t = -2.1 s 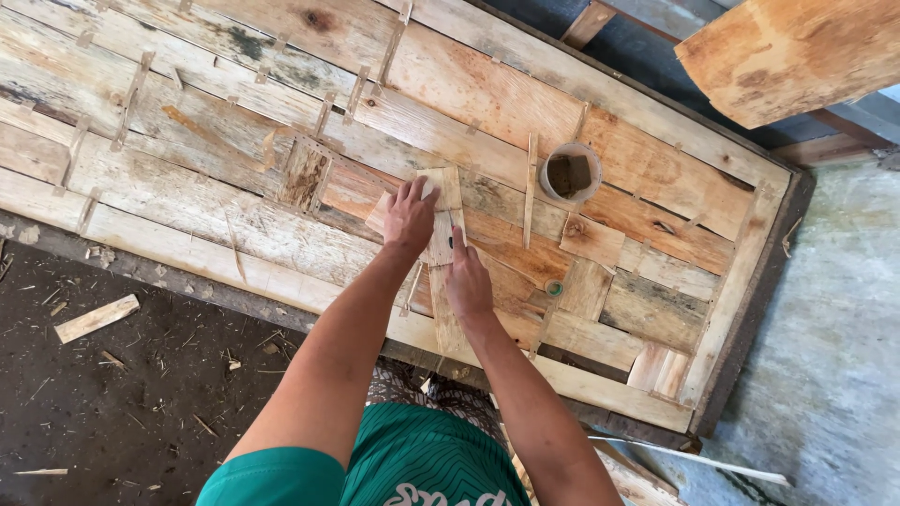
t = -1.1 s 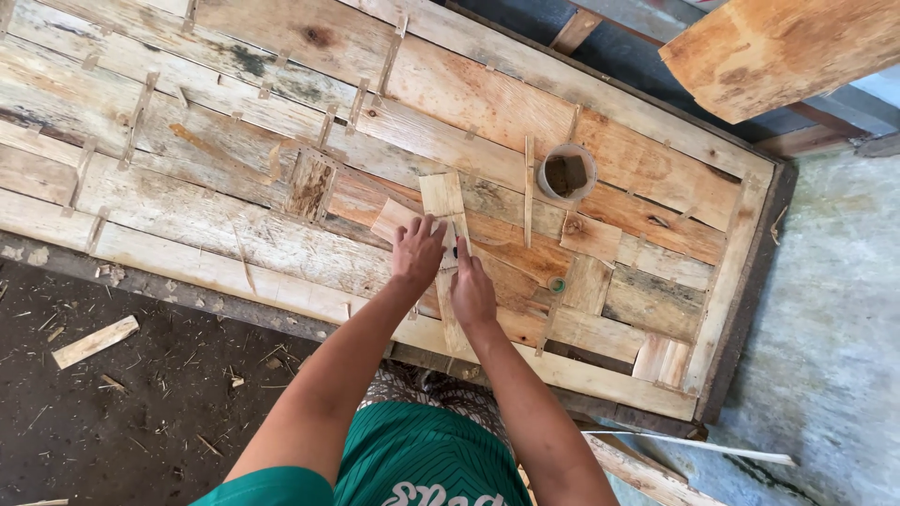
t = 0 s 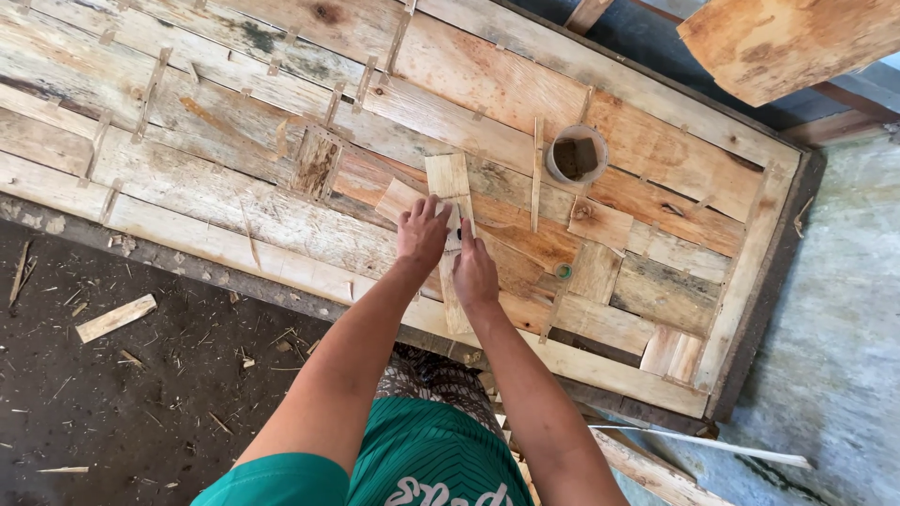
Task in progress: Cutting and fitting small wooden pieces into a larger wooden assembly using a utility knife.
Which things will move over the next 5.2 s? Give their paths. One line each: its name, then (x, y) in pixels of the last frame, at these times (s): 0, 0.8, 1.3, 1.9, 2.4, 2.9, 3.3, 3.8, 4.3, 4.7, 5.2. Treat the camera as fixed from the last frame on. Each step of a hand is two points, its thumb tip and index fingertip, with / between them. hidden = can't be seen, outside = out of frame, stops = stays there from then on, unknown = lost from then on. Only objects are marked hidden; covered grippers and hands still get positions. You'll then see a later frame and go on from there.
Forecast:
red utility knife: (461, 229) (463, 231) (463, 233) (463, 237) (463, 239) (464, 247) (464, 255) (465, 262) (465, 275) (474, 273) (467, 241)
wide pale wood veneer strip: (453, 249) (453, 247) (454, 246) (453, 244) (452, 242) (454, 242) (455, 241) (454, 240) (453, 241) (461, 238) (456, 205)
right hand: (462, 256)/(469, 218) (462, 259)/(471, 221) (463, 261)/(471, 225) (461, 266)/(472, 228) (461, 270)/(471, 231) (460, 278)/(472, 240) (460, 284)/(474, 246) (462, 293)/(473, 254) (463, 300)/(474, 266) (472, 299)/(483, 264) (468, 269)/(476, 232)

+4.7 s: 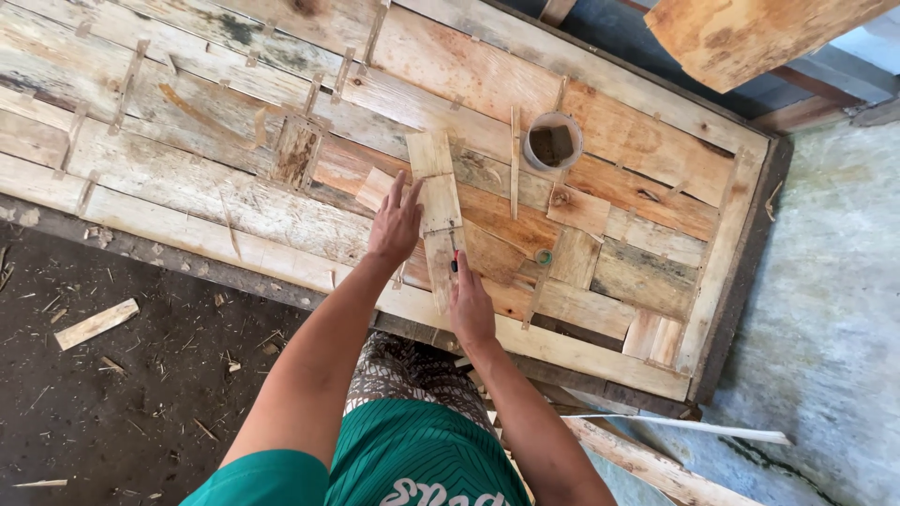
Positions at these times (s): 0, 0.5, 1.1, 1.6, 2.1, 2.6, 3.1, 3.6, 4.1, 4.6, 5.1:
red utility knife: (456, 260) (448, 229) (447, 233) (448, 238) (448, 244) (450, 258) (448, 258) (449, 262) (450, 269) (449, 283) (451, 297)
wide pale wood veneer strip: (442, 226) (436, 196) stops
left hand: (421, 207)/(419, 178) (435, 224)/(440, 196) (434, 224)/(439, 195) (430, 221)/(440, 194) (424, 219)/(438, 192) (424, 222)/(437, 195) (434, 249)/(443, 215) (432, 245)/(442, 213) stops
right hand: (455, 286)/(464, 251) (450, 257)/(456, 220) (448, 259)/(454, 222) (449, 266)/(455, 228) (450, 274)/(456, 235) (451, 286)/(459, 248) (450, 286)/(457, 247) (451, 290)/(457, 252) (451, 298)/(456, 261) (452, 313)/(457, 273) (448, 332)/(460, 288)

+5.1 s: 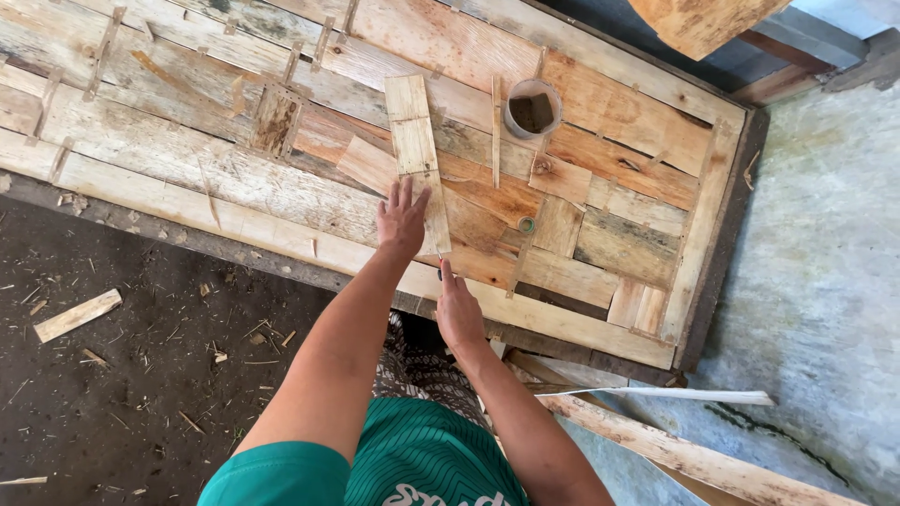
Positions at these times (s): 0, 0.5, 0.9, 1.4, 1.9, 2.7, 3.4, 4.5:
red utility knife: (442, 268) (442, 277) (459, 253) (459, 189) (475, 176) (476, 182) (499, 181) (515, 256)
wide pale wood veneer strip: (418, 166) (416, 165) (419, 164) (423, 175) (427, 176) (430, 177) (384, 155) (384, 157)
narrow pale wood veneer strip: hidden hidden hidden hidden hidden hidden (463, 166) (496, 244)
left hand: (414, 220)/(427, 188) (412, 218)/(426, 187) (421, 216)/(419, 183) (417, 198)/(401, 180) (417, 183)/(397, 177) (430, 182)/(436, 187) (395, 163)/(363, 133) (447, 207)/(433, 186)
right hand: (441, 303)/(450, 259) (443, 307)/(449, 269) (459, 272)/(466, 244) (445, 203)/(458, 201) (448, 190)/(460, 190) (445, 193)/(458, 194) (472, 188)/(482, 192) (504, 262)/(526, 247)

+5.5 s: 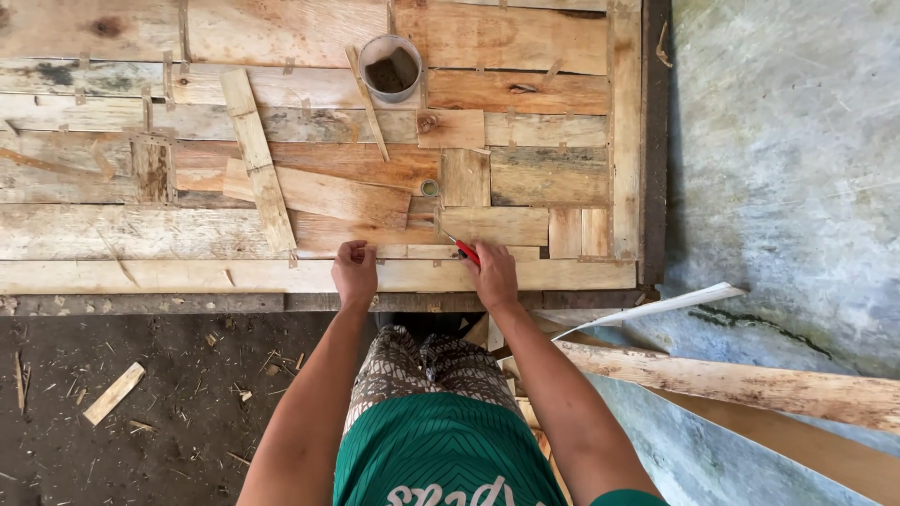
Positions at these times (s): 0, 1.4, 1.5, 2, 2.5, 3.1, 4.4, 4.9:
red utility knife: (465, 250) (470, 207) (471, 214) (490, 231) (454, 252) (470, 251) stops
narrow pale wood veneer strip: (447, 252) (444, 198) (452, 200) (452, 228) (444, 253) (453, 252) stops
left hand: (372, 246)/(365, 245) (425, 227)/(428, 220) (429, 233)/(433, 224) (404, 246)/(416, 234) (416, 248)/(426, 245) (423, 266)/(428, 244) stops
right hand: (462, 261)/(471, 243) (450, 218)/(459, 225) (450, 221)/(452, 227) (469, 233)/(477, 239) (446, 265)/(457, 246) (461, 262)/(474, 247) stops

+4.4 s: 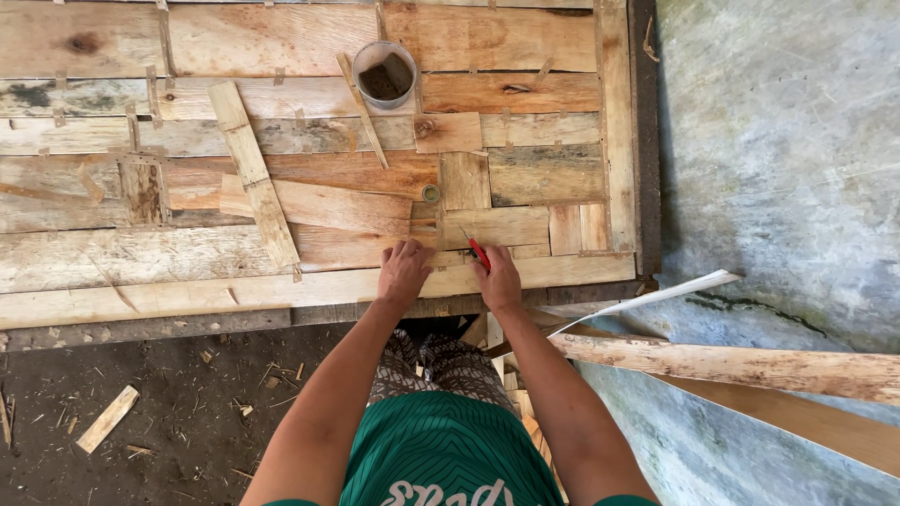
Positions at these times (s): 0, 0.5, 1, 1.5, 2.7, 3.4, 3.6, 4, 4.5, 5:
red utility knife: (478, 253) (478, 252) (479, 251) (479, 251) (479, 251) (454, 270) (452, 271) stops
right hand: (471, 264)/(481, 251) (471, 262)/(482, 249) (473, 262)/(481, 248) (472, 262)/(481, 248) (472, 262)/(482, 251) (457, 289)/(464, 255) (455, 291)/(463, 256) (454, 292)/(461, 259) (451, 295)/(457, 261) (449, 290)/(455, 255)

